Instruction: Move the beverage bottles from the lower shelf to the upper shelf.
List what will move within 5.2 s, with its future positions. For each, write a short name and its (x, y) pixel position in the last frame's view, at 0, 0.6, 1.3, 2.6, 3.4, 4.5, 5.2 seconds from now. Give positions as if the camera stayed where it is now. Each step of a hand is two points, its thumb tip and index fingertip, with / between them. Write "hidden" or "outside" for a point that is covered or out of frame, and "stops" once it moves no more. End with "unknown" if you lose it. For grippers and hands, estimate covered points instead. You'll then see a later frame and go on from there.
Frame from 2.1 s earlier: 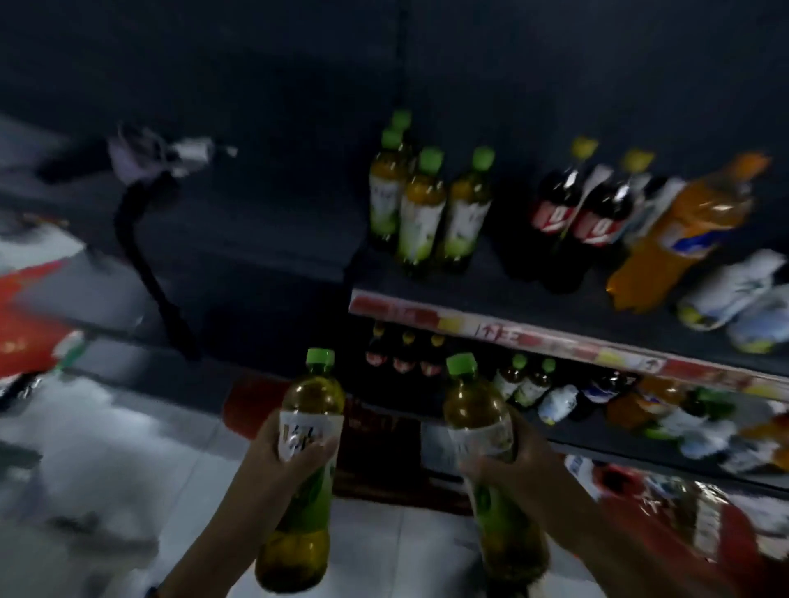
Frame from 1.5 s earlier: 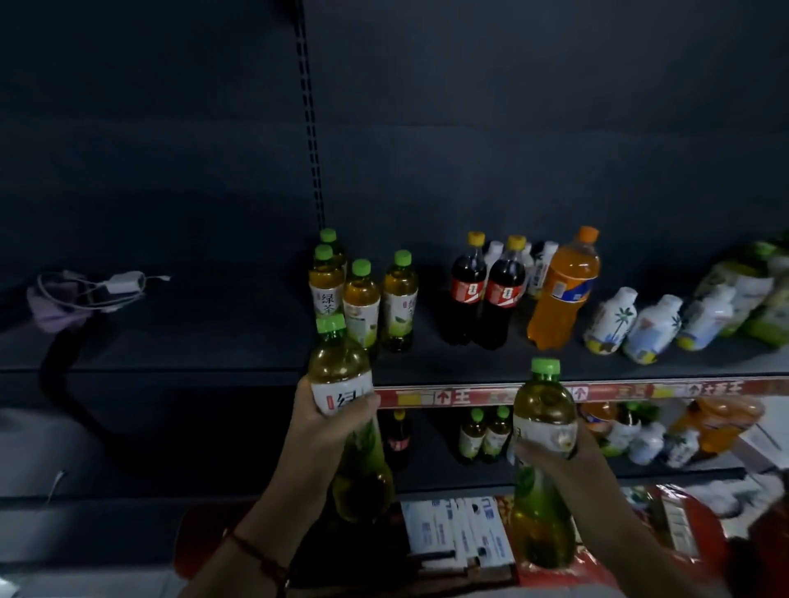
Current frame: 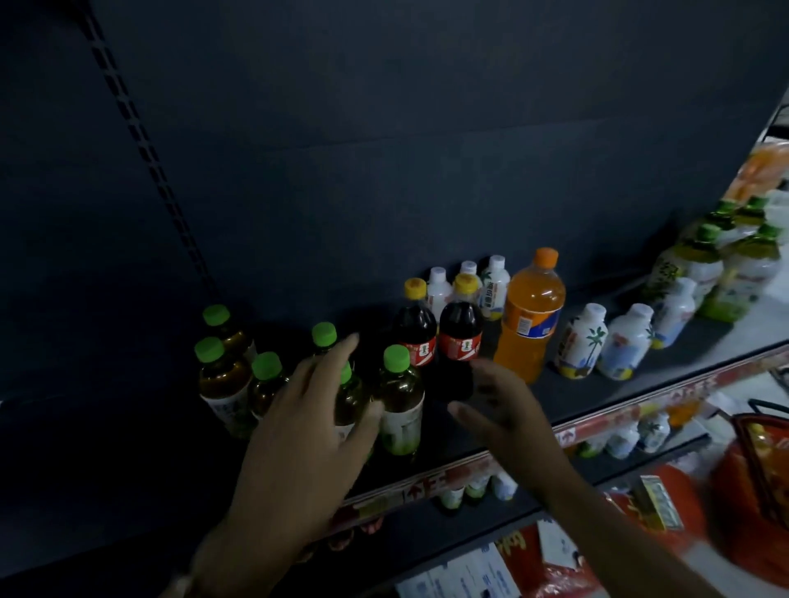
small cola bottle with yellow cap: (414, 339) (420, 336) (412, 319) outside outside (406, 542) (396, 521)
small cola bottle with yellow cap: (460, 335) (459, 332) (453, 323) outside (504, 576) (437, 519) (420, 503)
left hand: (382, 402)/(362, 329) (428, 337)/(443, 255) (443, 323)/(433, 311) outside outside (423, 529)/(406, 519) (418, 532)/(382, 515)
right hand: (451, 406)/(463, 359) (451, 326)/(461, 255) (438, 345)/(454, 309) outside/(530, 588) outside/(491, 566) (433, 550)/(427, 509) (419, 527)/(419, 494)

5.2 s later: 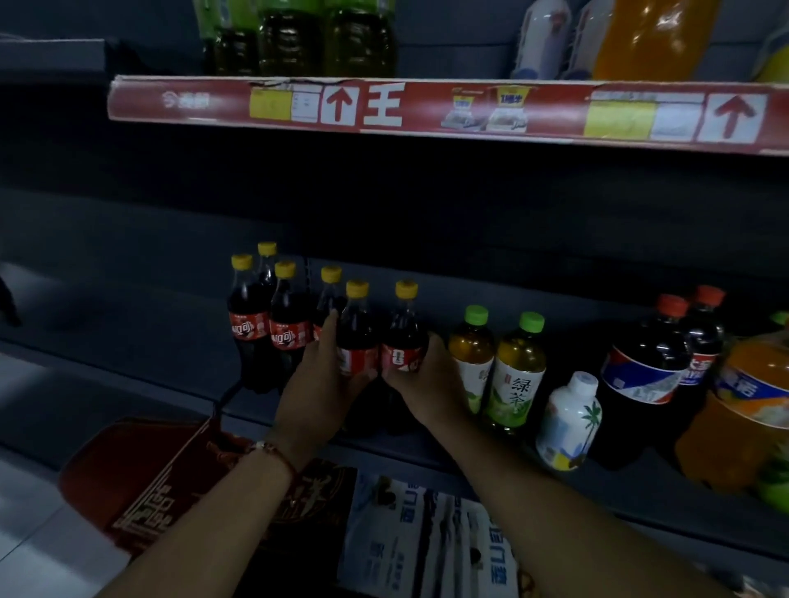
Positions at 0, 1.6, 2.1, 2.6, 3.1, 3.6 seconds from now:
small green tea bottle: (470, 358) (429, 572) (399, 279) outside outside outside
small green tea bottle: (517, 374) (561, 558) outside outside outside outside
left hand: (376, 370)/(337, 308) (490, 593)/(441, 501) unknown
right hand: (381, 368)/(407, 339) (542, 567)/(530, 475) unknown

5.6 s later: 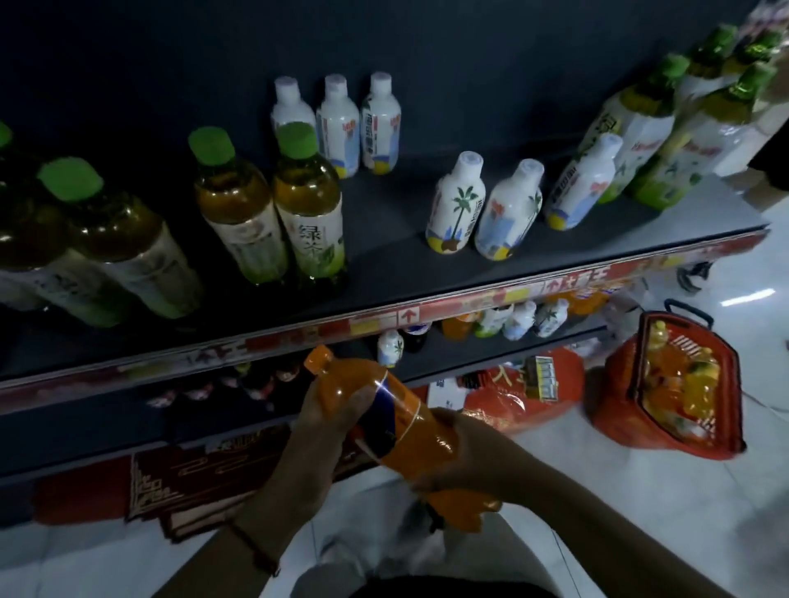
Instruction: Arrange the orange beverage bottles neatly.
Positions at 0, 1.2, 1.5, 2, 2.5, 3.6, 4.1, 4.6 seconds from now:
large orange soda bottle: (401, 432) (448, 411) (450, 387) (453, 338) (448, 328) (455, 325) stops
white coconut drink bottle: (390, 348) (390, 348) (390, 348) (390, 348) (391, 347) (466, 378) (672, 354) (620, 295)
white coconut drink bottle: (519, 321) (519, 321) (519, 321) (519, 321) (519, 321) (533, 384) (604, 355) (769, 288)
left hand: (372, 395)/(363, 377) (455, 410)/(436, 385) (465, 393)/(450, 370) (459, 343)/(446, 312) (409, 348)/(386, 333) (473, 364)/(457, 354) (693, 333)/(649, 324) (651, 279)/(594, 258)
right hand: (408, 492)/(418, 406) (454, 447)/(453, 410) (444, 416)/(455, 387) (439, 366)/(451, 336) (433, 356)/(450, 335) (535, 374)/(516, 373) unknown

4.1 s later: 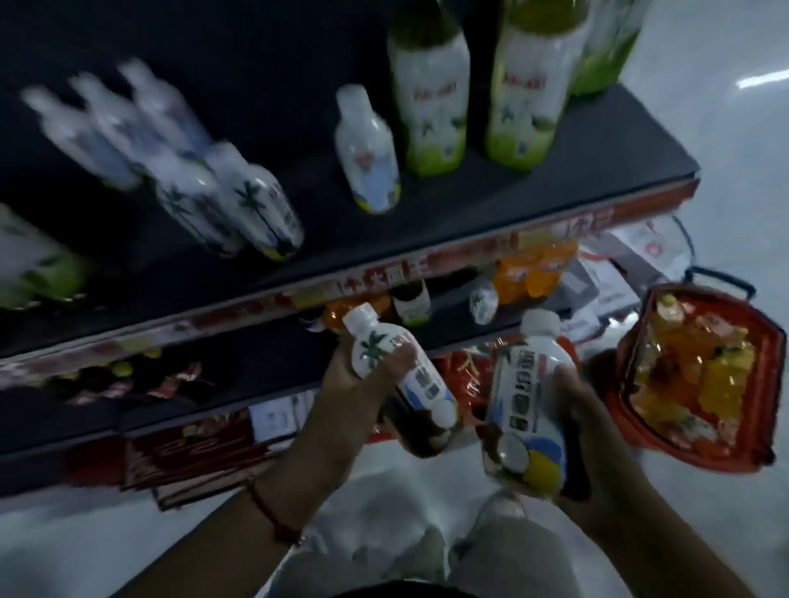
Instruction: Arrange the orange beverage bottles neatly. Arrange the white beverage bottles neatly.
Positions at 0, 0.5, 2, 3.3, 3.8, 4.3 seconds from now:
white coconut drink bottle: (402, 380) (174, 326) (125, 241) stops
white coconut drink bottle: (432, 363) (438, 299) (148, 163) stops
left hand: (406, 355)/(402, 336) (191, 309)/(158, 281) (81, 234)/(10, 156) (437, 248)/(446, 207) (450, 342)/(448, 320) (429, 314)/(426, 286)

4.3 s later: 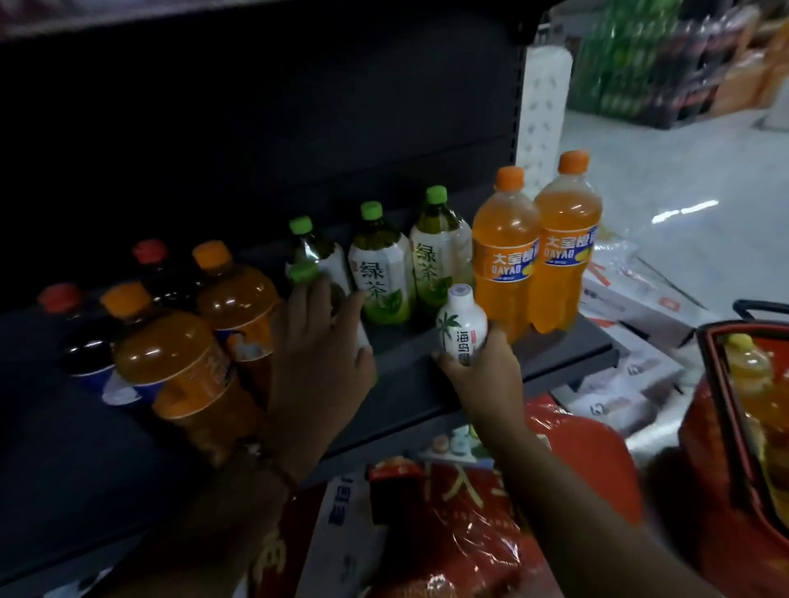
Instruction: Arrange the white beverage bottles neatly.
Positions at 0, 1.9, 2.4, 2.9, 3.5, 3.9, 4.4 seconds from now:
white coconut drink bottle: (461, 327) hidden hidden outside outside stops
large green tea bottle: (325, 318) hidden hidden hidden outside outside outside

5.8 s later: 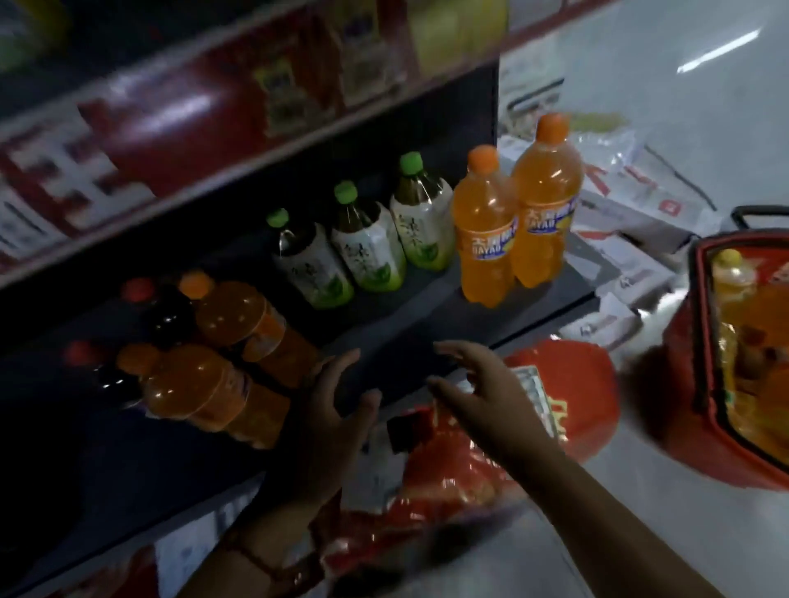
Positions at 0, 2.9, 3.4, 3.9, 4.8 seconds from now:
large green tea bottle: (309, 261) hidden hidden hidden outside

